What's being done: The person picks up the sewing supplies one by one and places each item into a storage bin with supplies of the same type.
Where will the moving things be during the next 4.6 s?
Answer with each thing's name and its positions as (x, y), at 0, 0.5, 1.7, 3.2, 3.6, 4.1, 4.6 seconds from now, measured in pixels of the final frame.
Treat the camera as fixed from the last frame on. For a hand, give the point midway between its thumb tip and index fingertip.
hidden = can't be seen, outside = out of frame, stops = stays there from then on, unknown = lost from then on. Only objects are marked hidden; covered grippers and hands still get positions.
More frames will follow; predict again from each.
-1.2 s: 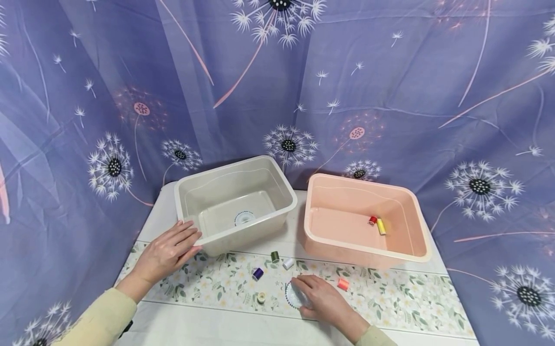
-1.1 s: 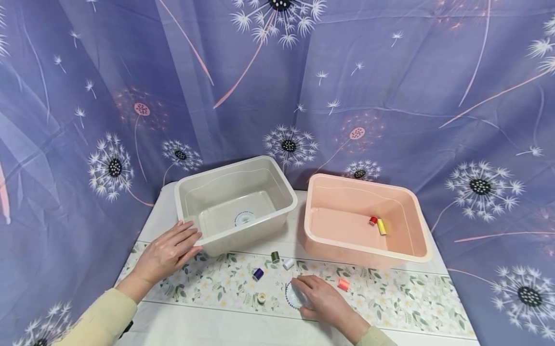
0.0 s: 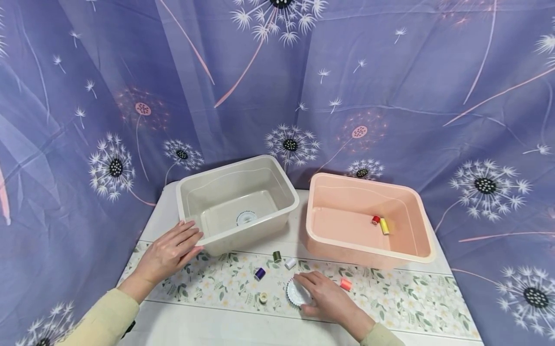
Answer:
right hand: (300, 291) (301, 293) (302, 300) stops

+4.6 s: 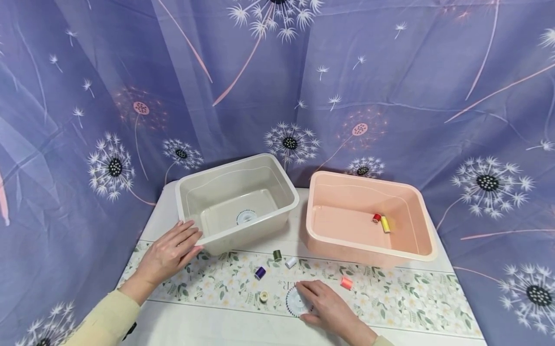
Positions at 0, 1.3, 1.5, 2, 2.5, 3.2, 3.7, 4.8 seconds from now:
round white wheel of sewing pins: (299, 302) (297, 305) (298, 305) (298, 306) (296, 309) (297, 311) (299, 306) (290, 267)
right hand: (300, 301) (299, 308) (299, 308) (298, 306) (294, 310) (295, 312) (298, 306) (292, 266)

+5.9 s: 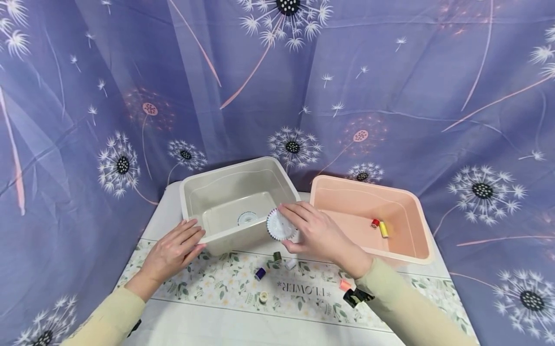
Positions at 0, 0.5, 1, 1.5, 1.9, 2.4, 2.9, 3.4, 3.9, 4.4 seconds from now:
round white wheel of sewing pins: (281, 224) (267, 208) (249, 197) (240, 190) (239, 188) (234, 192) (231, 200) (232, 203) (235, 205) (240, 209)
right hand: (283, 224) (269, 208) (251, 197) (241, 190) (241, 190) (239, 194) (236, 200) (237, 204) stops

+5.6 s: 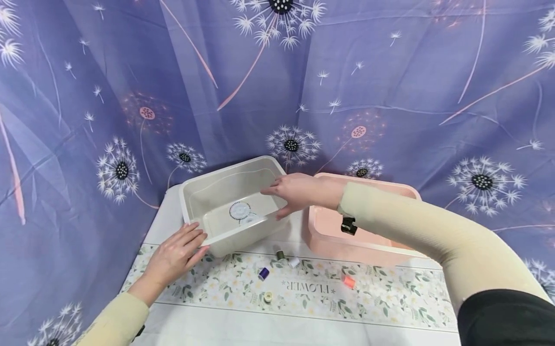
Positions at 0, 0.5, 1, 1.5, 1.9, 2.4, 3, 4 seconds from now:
left hand: (209, 242) (210, 243) (211, 242) (211, 242) (212, 241) (213, 236) (220, 243) (247, 271)
right hand: (271, 206) (298, 212) (331, 219) (352, 224) (368, 232) (378, 240) (380, 253) (403, 254)

